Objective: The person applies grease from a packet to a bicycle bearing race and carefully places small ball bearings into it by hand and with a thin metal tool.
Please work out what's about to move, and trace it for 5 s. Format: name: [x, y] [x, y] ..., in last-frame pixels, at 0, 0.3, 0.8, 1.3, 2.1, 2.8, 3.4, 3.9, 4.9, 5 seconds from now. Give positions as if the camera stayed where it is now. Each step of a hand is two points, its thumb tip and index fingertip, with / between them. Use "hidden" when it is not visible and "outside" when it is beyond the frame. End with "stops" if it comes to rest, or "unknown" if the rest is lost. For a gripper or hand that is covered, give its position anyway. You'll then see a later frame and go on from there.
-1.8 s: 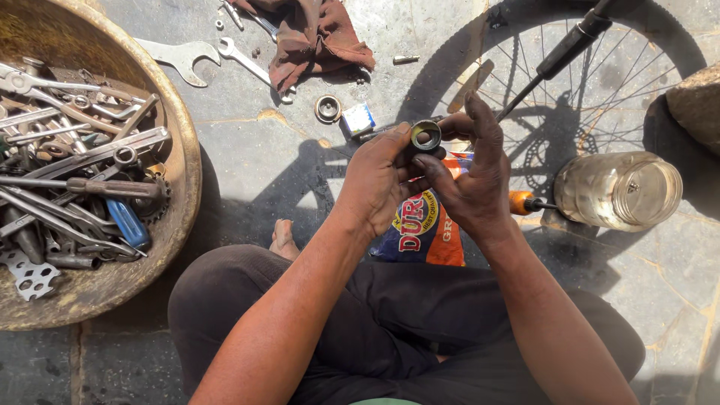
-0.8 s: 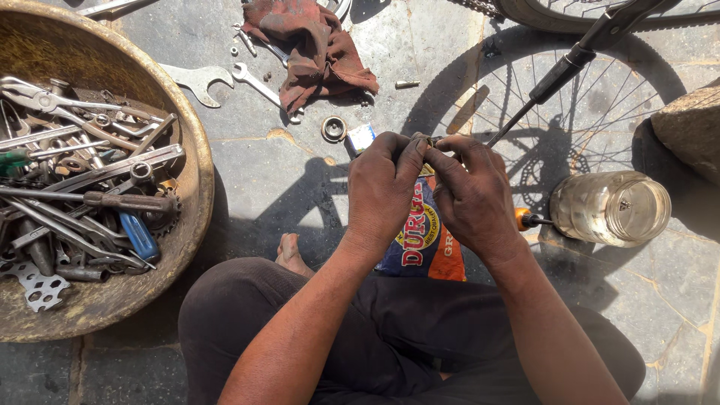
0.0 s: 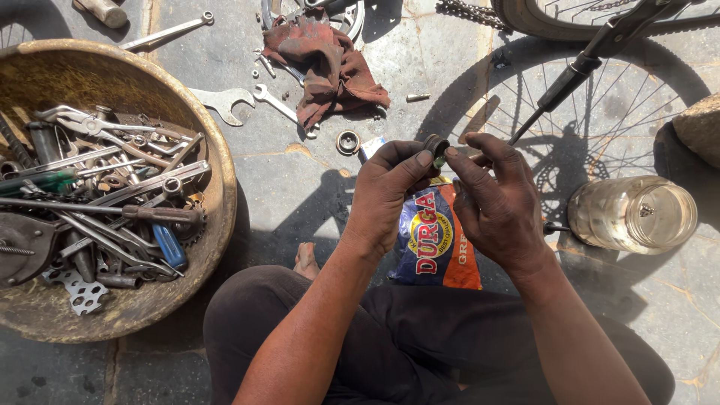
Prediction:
dark metal bearing cup: [435, 150] [425, 145] [437, 151] [438, 160] [437, 153] [442, 159] [441, 152] [451, 158] [432, 152] [437, 150]
left hand: [424, 153]/[427, 151] [401, 147]/[420, 141] [413, 149]/[427, 146] [419, 152]/[428, 161] [429, 153]/[426, 161] [432, 151]/[429, 159] [425, 141]/[425, 148] [441, 150]/[432, 152] [413, 135]/[417, 133] [417, 134]/[419, 135]
right hand: [459, 184]/[450, 151] [462, 184]/[467, 149] [430, 201]/[436, 147] [428, 212]/[430, 171] [437, 203]/[438, 159] [434, 209]/[438, 168] [436, 215]/[447, 168] [447, 205]/[473, 166] [413, 211]/[435, 156] [404, 209]/[422, 150]

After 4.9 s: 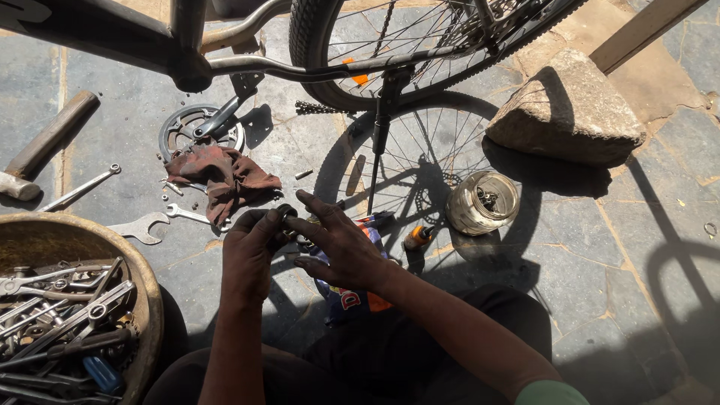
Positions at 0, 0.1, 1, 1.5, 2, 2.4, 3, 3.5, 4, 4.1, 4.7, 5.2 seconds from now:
dark metal bearing cup: [286, 215] [290, 212] [278, 219] [283, 217] [298, 238] [278, 292] stops
blue and orange Durga grease packet: [356, 281] [356, 281] [356, 281] [356, 281] [356, 281] [356, 281] [347, 261] [343, 266] [348, 266] [346, 266] stops
left hand: [272, 210]/[280, 210] [276, 209]/[282, 210] [271, 212]/[276, 218] [264, 208]/[284, 216] [157, 209]/[169, 204] [113, 234]/[124, 224] [178, 203]/[194, 196] [335, 245]/[309, 237] [335, 240]/[329, 239] stops
right hand: [299, 264]/[292, 218] [293, 267]/[281, 217] [299, 256]/[294, 229] [303, 239]/[306, 193] [305, 249]/[290, 217] [292, 286]/[269, 263] [322, 229]/[321, 217] [334, 225]/[327, 220] [330, 222]/[333, 218] [329, 223]/[329, 219] [328, 234]/[326, 226] [331, 213]/[338, 211]

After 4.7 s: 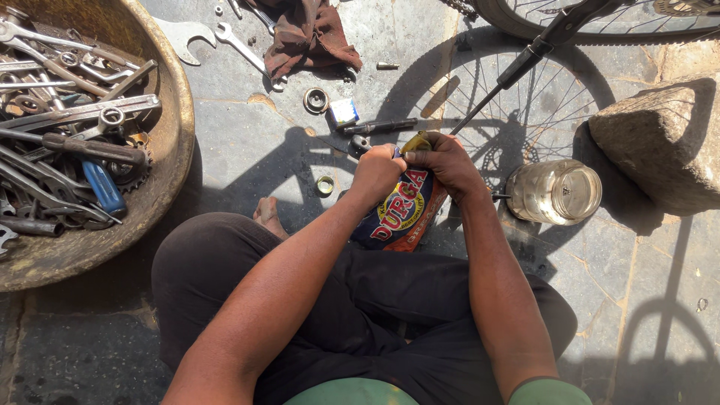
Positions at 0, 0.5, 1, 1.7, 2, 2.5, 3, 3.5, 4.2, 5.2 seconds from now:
blue and orange Durga grease packet: [403, 202] [402, 200] [410, 203] [406, 199] [403, 202] [401, 213] [399, 227] stops
left hand: [402, 160]/[395, 157] [413, 164]/[403, 160] [422, 167]/[407, 167] [409, 158]/[392, 146] [411, 154]/[393, 139] [403, 222]/[410, 203] [464, 280]/[450, 258] [488, 299]/[473, 281] [482, 289]/[468, 276] [351, 83]/[335, 84]
right hand: [407, 157]/[407, 147] [421, 137]/[429, 138] [430, 132]/[438, 132] [468, 122]/[481, 118] [462, 125]/[470, 119] [482, 134]/[486, 122] [481, 150]/[492, 130] [474, 146]/[481, 133] [457, 166]/[467, 153] [436, 150]/[442, 135]

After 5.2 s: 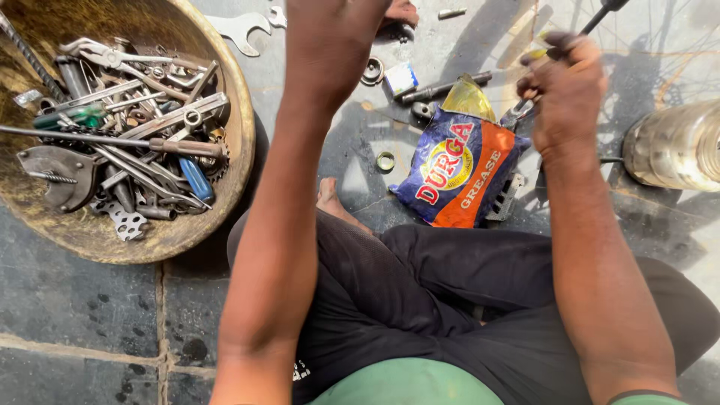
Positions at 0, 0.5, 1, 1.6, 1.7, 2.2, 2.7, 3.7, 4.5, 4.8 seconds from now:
dark metal bearing cup: [372, 70] [396, 44] [418, 20] [482, 82] [486, 83] [481, 94] [491, 88] [505, 100] [494, 87] [471, 51]
left hand: outside/[384, 2] [386, 47]/[386, 38] [432, 38]/[419, 11] [469, 105]/[474, 56] [469, 104]/[478, 57] [465, 108]/[480, 62] [474, 109]/[494, 57] [487, 92]/[509, 63] [487, 89]/[512, 58] [471, 65]/[483, 28]
right hand: [537, 59]/[549, 37] [481, 99]/[471, 70] [491, 95]/[497, 83] [516, 106]/[511, 87] [515, 112]/[510, 87] [501, 127]/[486, 99] [504, 129]/[492, 100] [504, 137]/[557, 79] [506, 139]/[503, 97] [564, 105]/[550, 77]

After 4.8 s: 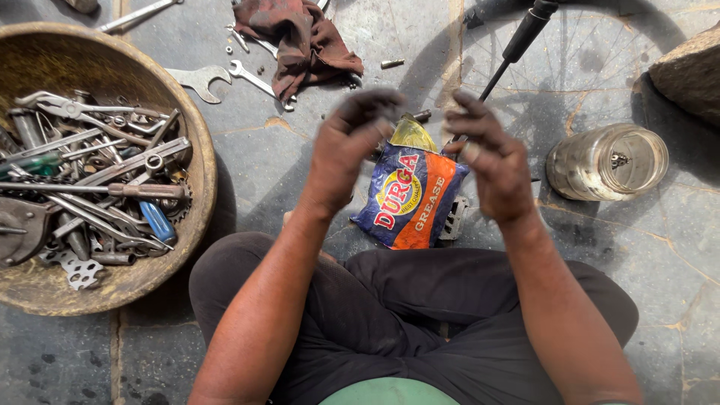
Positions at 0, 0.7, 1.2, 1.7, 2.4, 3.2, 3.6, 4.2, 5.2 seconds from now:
dark metal bearing cup: [386, 116] hidden hidden hidden hidden [400, 143] [418, 135] [415, 120] [417, 126]
blue and orange Durga grease packet: [408, 191] [405, 195] [408, 203] [407, 204] [404, 204] [395, 209] stops
left hand: [387, 128]/[392, 98] [385, 145]/[376, 130] [403, 176]/[397, 170] [404, 183]/[401, 175] [391, 160]/[387, 150] [363, 96]/[421, 103] [399, 116]/[430, 125] [400, 134]/[413, 93] [407, 144]/[419, 101]
right hand: [467, 154]/[452, 132] [416, 155]/[411, 138] [411, 165]/[411, 161] [420, 146]/[423, 145] [468, 114]/[487, 109] [397, 165]/[422, 107] [426, 153]/[433, 114] [441, 154]/[425, 118] [456, 143]/[432, 142]

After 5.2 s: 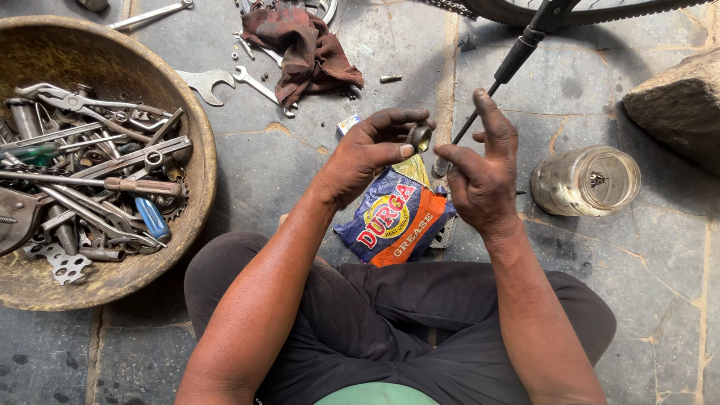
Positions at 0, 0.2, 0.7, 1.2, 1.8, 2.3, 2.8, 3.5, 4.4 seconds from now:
left hand: [412, 154]/[424, 116] [408, 155]/[423, 118] [407, 147]/[415, 113] [409, 139]/[430, 121] [403, 146]/[421, 113] [404, 136]/[411, 117] [400, 131]/[401, 123] [329, 159]/[330, 157] [355, 137]/[357, 124]
right hand: [455, 158]/[433, 154] [449, 156]/[425, 143] [459, 156]/[466, 122] [428, 167]/[437, 138] [444, 160]/[421, 138] [443, 159]/[420, 139] [439, 164]/[428, 136] [418, 171]/[419, 148] [420, 189]/[420, 167]

